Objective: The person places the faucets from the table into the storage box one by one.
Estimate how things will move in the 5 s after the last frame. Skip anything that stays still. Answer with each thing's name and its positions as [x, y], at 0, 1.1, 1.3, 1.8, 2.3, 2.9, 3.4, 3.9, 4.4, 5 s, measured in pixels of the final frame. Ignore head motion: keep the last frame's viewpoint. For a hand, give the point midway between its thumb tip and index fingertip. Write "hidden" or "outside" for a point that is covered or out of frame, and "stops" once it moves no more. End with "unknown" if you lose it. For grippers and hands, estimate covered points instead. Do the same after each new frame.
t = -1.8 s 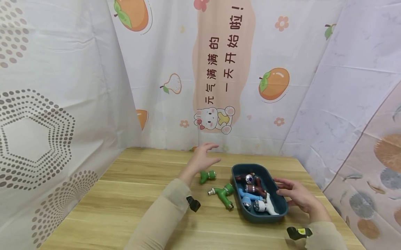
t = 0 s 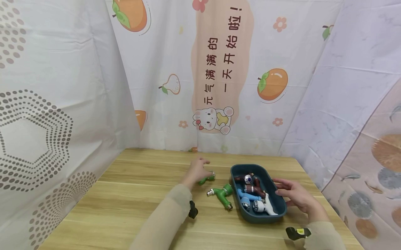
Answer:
green faucet with chrome cap: [207, 177] [209, 175] [210, 175] [209, 175] [208, 172] [207, 170] [208, 166] [209, 163] [207, 160] [205, 158]
left hand: [211, 169] [210, 177] [210, 178] [209, 178] [208, 175] [209, 171] [210, 167] [211, 163] [210, 160] [207, 156]

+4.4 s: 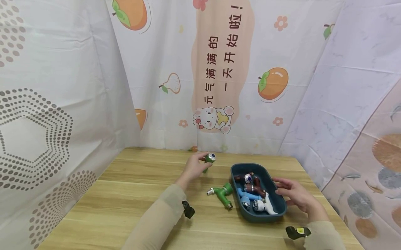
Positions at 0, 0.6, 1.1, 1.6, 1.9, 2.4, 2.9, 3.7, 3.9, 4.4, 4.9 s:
green faucet with chrome cap: [208, 160] [206, 158] [206, 158] [207, 158] [208, 159] [214, 161] [223, 163] [240, 167] [242, 169] [247, 174] [252, 181]
left hand: [210, 159] [207, 155] [207, 156] [208, 157] [209, 158] [215, 160] [225, 162] [241, 168] [243, 170] [251, 176] [256, 184]

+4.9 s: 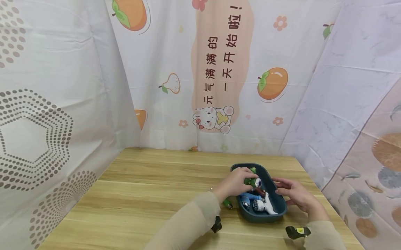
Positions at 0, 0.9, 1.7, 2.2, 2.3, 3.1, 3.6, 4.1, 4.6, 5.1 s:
green faucet with chrome cap: [252, 181] [257, 189] stops
left hand: [256, 184] [257, 186] [256, 182] [250, 176] [247, 176] [232, 170] [225, 170] [221, 171] [217, 175] [215, 180]

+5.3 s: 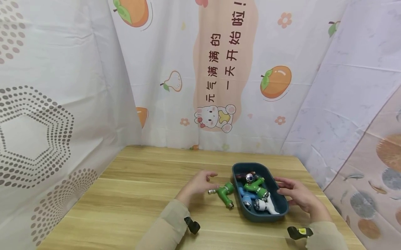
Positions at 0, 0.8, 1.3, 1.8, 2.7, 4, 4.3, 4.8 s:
green faucet with green knob: [223, 192] [223, 191] [223, 191] [223, 192] [220, 192] [215, 173] [213, 170] [214, 169]
left hand: [217, 182] [218, 190] [218, 193] [216, 194] [213, 194] [208, 175] [207, 172] [207, 171]

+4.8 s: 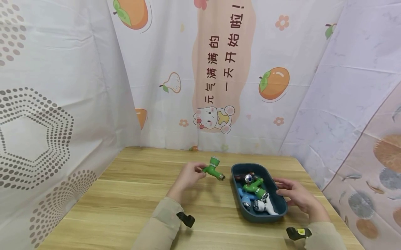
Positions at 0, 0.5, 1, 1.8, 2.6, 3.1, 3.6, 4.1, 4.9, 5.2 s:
green faucet with green knob: [212, 169] [216, 170] [224, 170] [232, 167] [242, 171] [247, 176] [251, 182] [255, 190] [263, 205] [263, 205]
left hand: [206, 172] [210, 172] [218, 172] [225, 168] [236, 170] [241, 175] [245, 180] [249, 186] [251, 185] [245, 180]

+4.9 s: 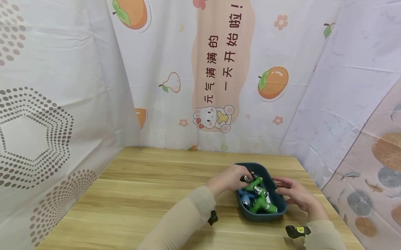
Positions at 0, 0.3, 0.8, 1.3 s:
left hand: [250, 184] [244, 179] [227, 167] [214, 155]
right hand: [275, 186] [275, 185] [279, 179] [281, 169]

